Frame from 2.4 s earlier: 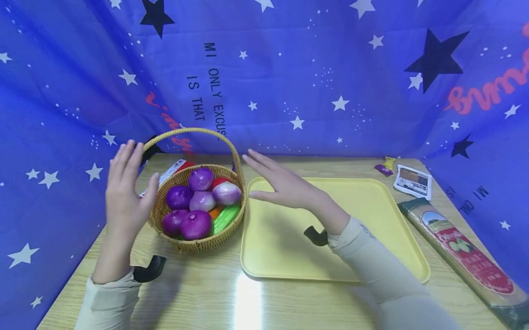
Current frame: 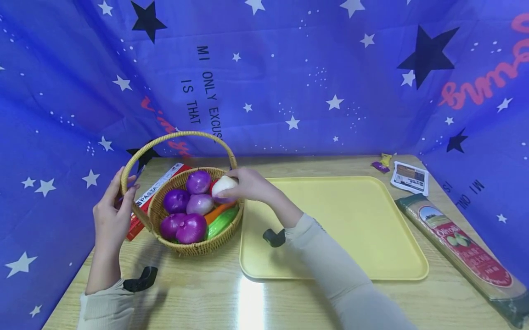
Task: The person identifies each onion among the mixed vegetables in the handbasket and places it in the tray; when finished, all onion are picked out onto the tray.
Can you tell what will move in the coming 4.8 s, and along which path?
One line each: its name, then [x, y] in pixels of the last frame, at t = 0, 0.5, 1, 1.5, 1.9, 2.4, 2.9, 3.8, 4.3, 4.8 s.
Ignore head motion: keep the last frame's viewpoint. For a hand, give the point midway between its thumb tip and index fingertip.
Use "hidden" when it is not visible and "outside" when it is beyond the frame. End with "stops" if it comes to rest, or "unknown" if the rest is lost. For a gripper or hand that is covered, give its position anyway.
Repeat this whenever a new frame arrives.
white onion with pale purple tint: [224, 190] [255, 176] [267, 174] [265, 178] [265, 187] stops
right hand: [231, 190] [262, 174] [272, 172] [271, 177] [271, 184] [273, 188] [274, 187] [280, 171] [274, 168] [254, 170]

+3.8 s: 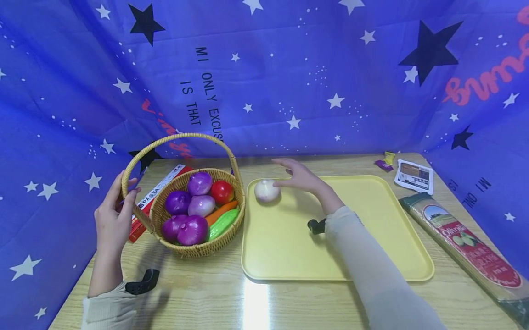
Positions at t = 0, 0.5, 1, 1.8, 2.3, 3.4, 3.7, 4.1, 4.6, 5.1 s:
purple onion: [200, 183] [200, 183] [200, 183] [200, 183] [200, 183] [198, 184] [198, 185] [197, 185] [190, 179] [191, 177]
right hand: [281, 172] [274, 168] [253, 171] [210, 172] [199, 173] [205, 181] [206, 182] [205, 182] [198, 176] [200, 175]

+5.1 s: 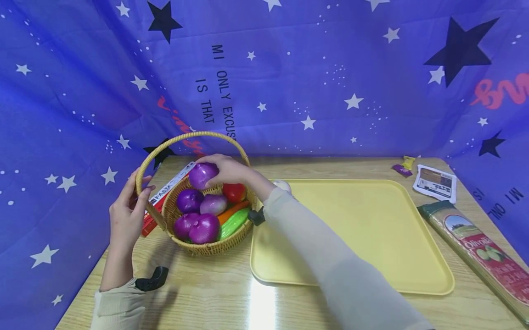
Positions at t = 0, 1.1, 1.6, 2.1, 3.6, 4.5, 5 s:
purple onion: [203, 176] [220, 181] [251, 177] [278, 172] [331, 184] [333, 193] [332, 194]
right hand: [212, 174] [228, 181] [259, 177] [286, 174] [340, 183] [340, 192] [339, 194]

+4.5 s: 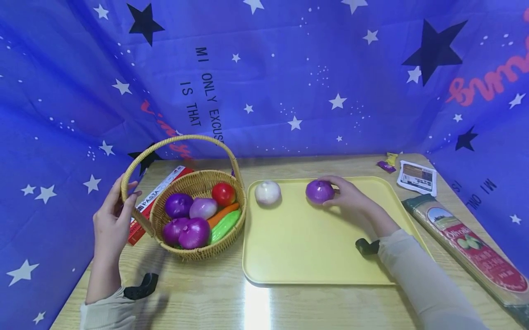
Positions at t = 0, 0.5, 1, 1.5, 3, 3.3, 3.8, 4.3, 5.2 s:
right hand: [328, 191] [327, 192] [327, 191] [331, 181] [281, 171] [255, 172] [214, 174] [198, 175] [203, 195]

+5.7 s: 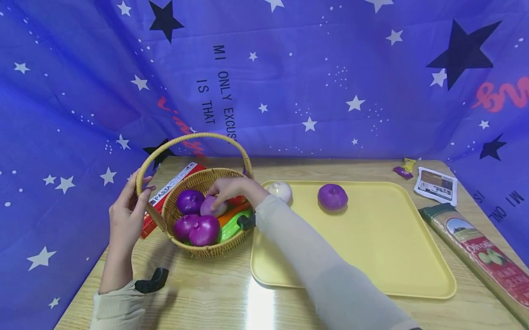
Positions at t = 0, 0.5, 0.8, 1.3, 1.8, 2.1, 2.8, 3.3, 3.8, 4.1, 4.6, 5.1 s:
light lilac onion: [212, 206] [211, 206] [212, 206] [208, 194] [206, 188] [207, 186] [216, 186] [229, 188] [260, 180] [281, 176] [305, 177] [339, 177]
right hand: [220, 201] [217, 203] [217, 203] [214, 190] [212, 184] [214, 183] [223, 184] [236, 185] [267, 179] [288, 174] [312, 176] [345, 174]

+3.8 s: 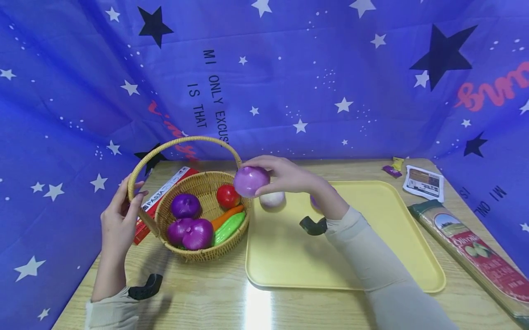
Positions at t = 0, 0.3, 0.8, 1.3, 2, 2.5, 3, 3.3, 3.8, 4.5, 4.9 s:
light lilac onion: [251, 182] [271, 176] [296, 177] [329, 176] [364, 180] [364, 183] [364, 184] [364, 186] [365, 191] [365, 195] [366, 196]
right hand: [259, 180] [280, 175] [303, 177] [335, 173] [371, 177] [371, 179] [371, 180] [372, 183] [374, 187] [374, 194] [374, 196]

